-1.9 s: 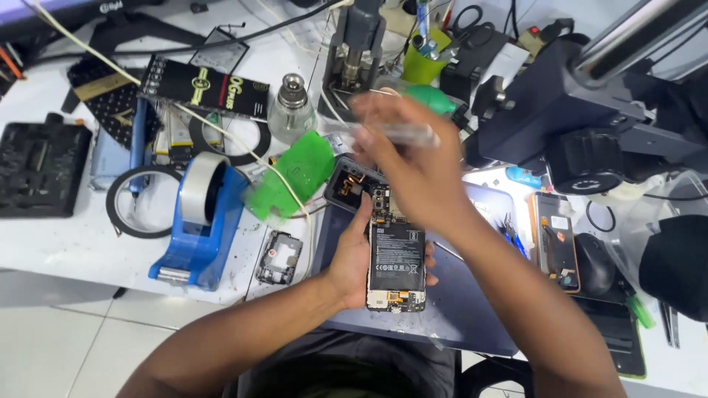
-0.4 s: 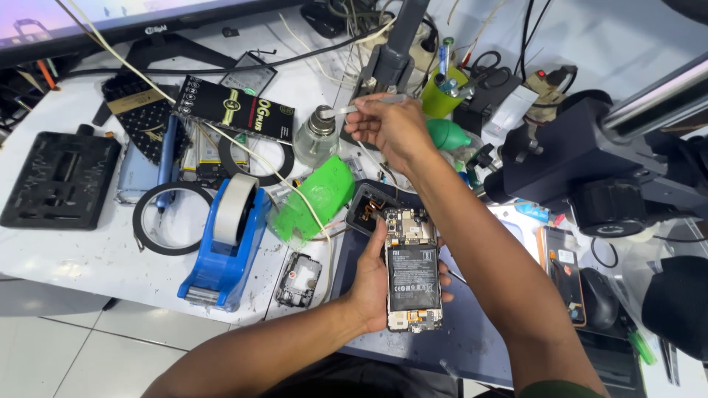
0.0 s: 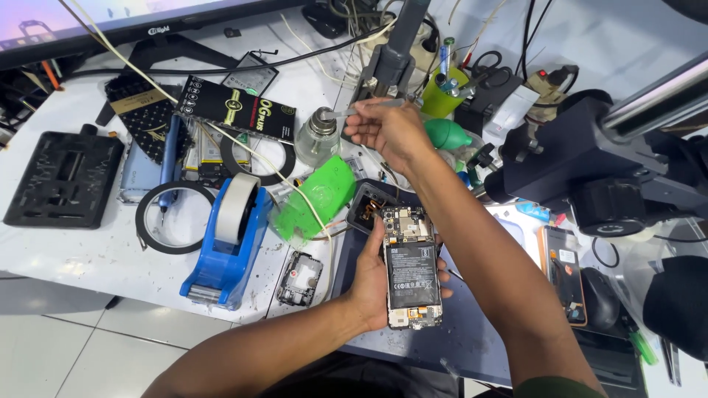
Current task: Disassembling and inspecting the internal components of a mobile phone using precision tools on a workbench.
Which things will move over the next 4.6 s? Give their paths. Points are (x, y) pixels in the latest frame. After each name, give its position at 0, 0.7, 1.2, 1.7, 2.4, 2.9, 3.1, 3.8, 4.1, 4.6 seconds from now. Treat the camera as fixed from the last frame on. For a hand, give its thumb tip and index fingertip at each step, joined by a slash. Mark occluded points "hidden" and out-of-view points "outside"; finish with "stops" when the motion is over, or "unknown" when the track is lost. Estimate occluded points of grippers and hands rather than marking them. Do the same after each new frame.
opened smartphone: (412, 268) (411, 268) (418, 267) (422, 268) (431, 274) (428, 274) (430, 277) (421, 267) stops
flat metal pry tool: (365, 108) (432, 189) (510, 267) (513, 280) (520, 283) (522, 285) (521, 285) (511, 284) stops
left hand: (376, 217)/(440, 242) (374, 219)/(442, 244) (379, 222)/(449, 245) (387, 227)/(446, 242) (401, 236)/(455, 252) (400, 235)/(453, 251) (404, 237)/(455, 257) (391, 228)/(447, 248) (384, 232)/(440, 246) (385, 233)/(438, 249)
right hand: (357, 107)/(352, 109) (430, 179)/(422, 179) (508, 265)/(498, 258) (494, 273)/(485, 271) (502, 278)/(492, 279) (505, 277)/(493, 278) (502, 280)/(492, 282) (499, 280)/(487, 281) (497, 278)/(483, 278) (497, 281)/(488, 284)

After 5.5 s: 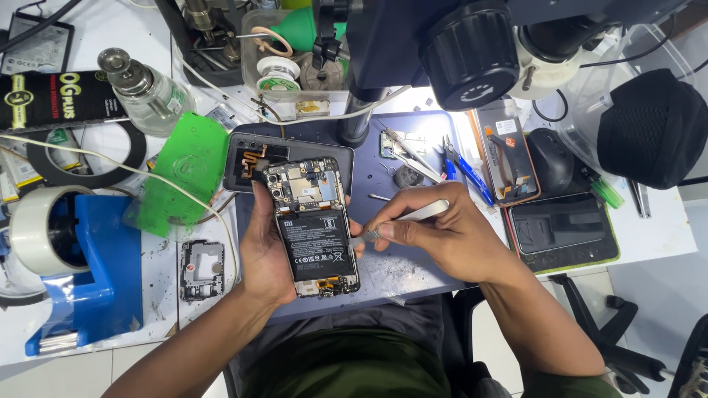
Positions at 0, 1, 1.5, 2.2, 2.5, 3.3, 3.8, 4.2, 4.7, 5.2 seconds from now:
opened smartphone: (313, 228) (299, 219) (298, 217) (311, 223) (300, 220) (311, 225) (299, 216) (307, 218) (313, 216) (320, 224)
flat metal pry tool: (400, 222) (377, 212) (376, 215) (351, 221) (345, 221) (337, 235) (381, 227) (409, 221) (403, 224) (399, 242)
black phone battery: (317, 245) (317, 245) (317, 245) (317, 245) (317, 245) (306, 245) (394, 216) (393, 196) stops
left hand: (261, 197)/(334, 194) (238, 193)/(319, 180) (235, 192)/(319, 178) (254, 194)/(347, 193) (238, 201)/(340, 194) (262, 198)/(341, 190) (233, 179)/(338, 189) (247, 178)/(343, 188) (256, 178)/(347, 185) (271, 183)/(354, 189)
right hand: (377, 229)/(367, 231) (366, 210)/(358, 214) (360, 213)/(352, 213) (362, 220)/(373, 234) (352, 215)/(357, 227) (327, 237)/(356, 230) (405, 210)/(420, 212) (431, 205)/(434, 216) (414, 210)/(423, 219) (428, 222)/(424, 227)

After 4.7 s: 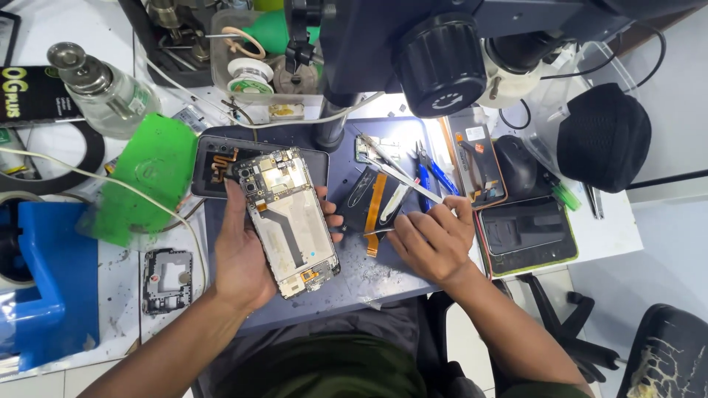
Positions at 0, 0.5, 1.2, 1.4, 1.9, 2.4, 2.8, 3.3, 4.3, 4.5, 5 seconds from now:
flat metal pry tool: (382, 231) (380, 248) (372, 234) (374, 226) (436, 197) stops
orange flex cable: (375, 212) (375, 212) (375, 212) (375, 212) (345, 217) (318, 247) (314, 238) (294, 240) (297, 251) stops
left hand: (229, 184)/(324, 191) (244, 189)/(331, 195) (249, 192)/(332, 191) (255, 193)/(333, 189) (235, 187)/(326, 195) (237, 186)/(330, 197) (243, 189)/(317, 183) (240, 187)/(319, 185) (317, 226)/(328, 202) (309, 223)/(322, 201) (312, 220)/(321, 201)
right hand: (391, 215)/(400, 224) (405, 227)/(401, 232) (384, 219)/(396, 224) (377, 233)/(388, 220) (374, 250)/(348, 241) (339, 233)/(342, 226) (323, 216)/(326, 203) (320, 269)/(321, 271) (312, 284)/(303, 279) (311, 286)/(304, 281) (312, 282)/(309, 279)

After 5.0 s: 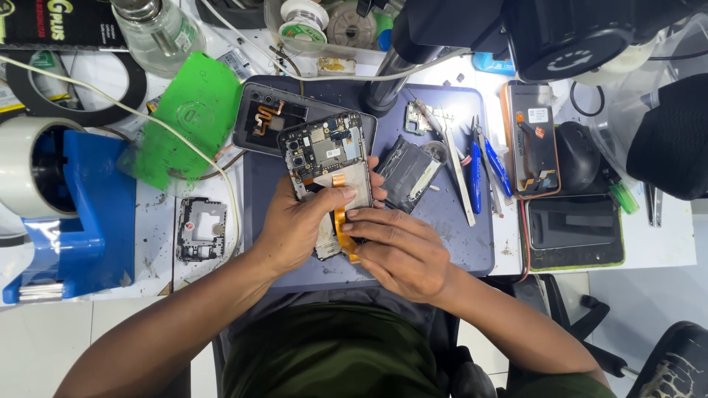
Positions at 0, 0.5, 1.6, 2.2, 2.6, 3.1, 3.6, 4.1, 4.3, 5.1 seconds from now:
opened smartphone: (330, 184) (335, 191) (328, 191) (331, 193) (316, 185) (308, 176) (323, 191) (336, 189) stops
orange flex cable: (342, 219) hidden (463, 142) stops
small charging circuit board: hidden (358, 254) (349, 259) (349, 261) (359, 280) (358, 282) hidden hidden hidden hidden
left hand: (365, 191)/(374, 171) (299, 153)/(374, 162) (293, 152)/(364, 151) (294, 153)/(363, 150) (263, 146)/(344, 137) (256, 158)/(329, 127) (259, 167)/(347, 137) (300, 177)/(352, 137) (280, 170)/(354, 137) (271, 166)/(356, 140)
right hand: (359, 256)/(354, 253) (406, 206)/(432, 172) (363, 253)/(355, 238) (358, 250)/(356, 242) (353, 257)/(367, 237) (355, 289)/(365, 281) (449, 116)/(465, 110) (462, 96)/(459, 101) (454, 101)/(469, 102) (450, 115)/(459, 118)

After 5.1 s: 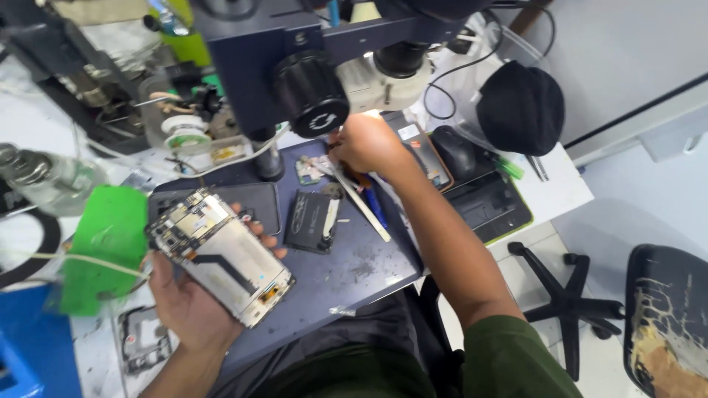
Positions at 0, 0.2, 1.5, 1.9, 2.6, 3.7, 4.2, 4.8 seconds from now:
opened smartphone: (223, 256) (222, 261) (174, 267) (159, 261) (88, 273) (217, 260) (217, 261) (273, 274)
black phone battery: (312, 221) (312, 221) (301, 222) (315, 223) (240, 208) (246, 202) stops
long metal tweezers: (362, 205) (362, 205) (362, 205) (362, 205) (362, 205) (362, 205) (348, 165) (356, 187)
small round metal dish: (332, 191) (332, 191) hidden hidden hidden (334, 177) stops
left hand: (154, 257)/(235, 208) (156, 258)/(237, 212) (116, 311)/(193, 217) (78, 300)/(164, 211) outside/(86, 217) (158, 268)/(235, 212) (159, 272)/(232, 214) (229, 257)/(273, 239)
right hand: (335, 155)/(343, 154) (329, 142)/(347, 148) (299, 258)/(288, 187) (309, 219)/(311, 203) (244, 225)/(261, 203) (331, 183)/(347, 166) (338, 210)/(339, 215) (275, 277)/(268, 252)

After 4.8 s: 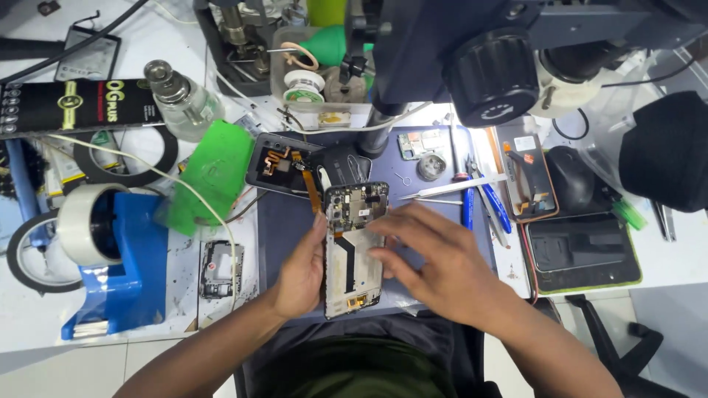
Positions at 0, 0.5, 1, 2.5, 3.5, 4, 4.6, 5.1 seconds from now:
opened smartphone: (355, 250) (362, 265) (364, 266) (343, 238) (368, 275) (355, 249) (348, 252) (345, 252)
black flex cable: (350, 260) (350, 260) (378, 274) (383, 259) (617, 192) hidden hidden hidden
left hand: (320, 220)/(364, 215) (335, 235)/(377, 252) (341, 238)/(385, 235) (298, 196)/(371, 195) (382, 290)/(352, 239) (375, 269)/(366, 212) (392, 278)/(369, 215) (391, 277)/(357, 214)
right hand: (371, 257)/(369, 229) (362, 255)/(364, 242) (361, 254)/(366, 247) (392, 254)/(380, 243) (421, 347)/(413, 242) (495, 205)/(500, 207) (508, 205)/(508, 213) (514, 213)/(513, 218)

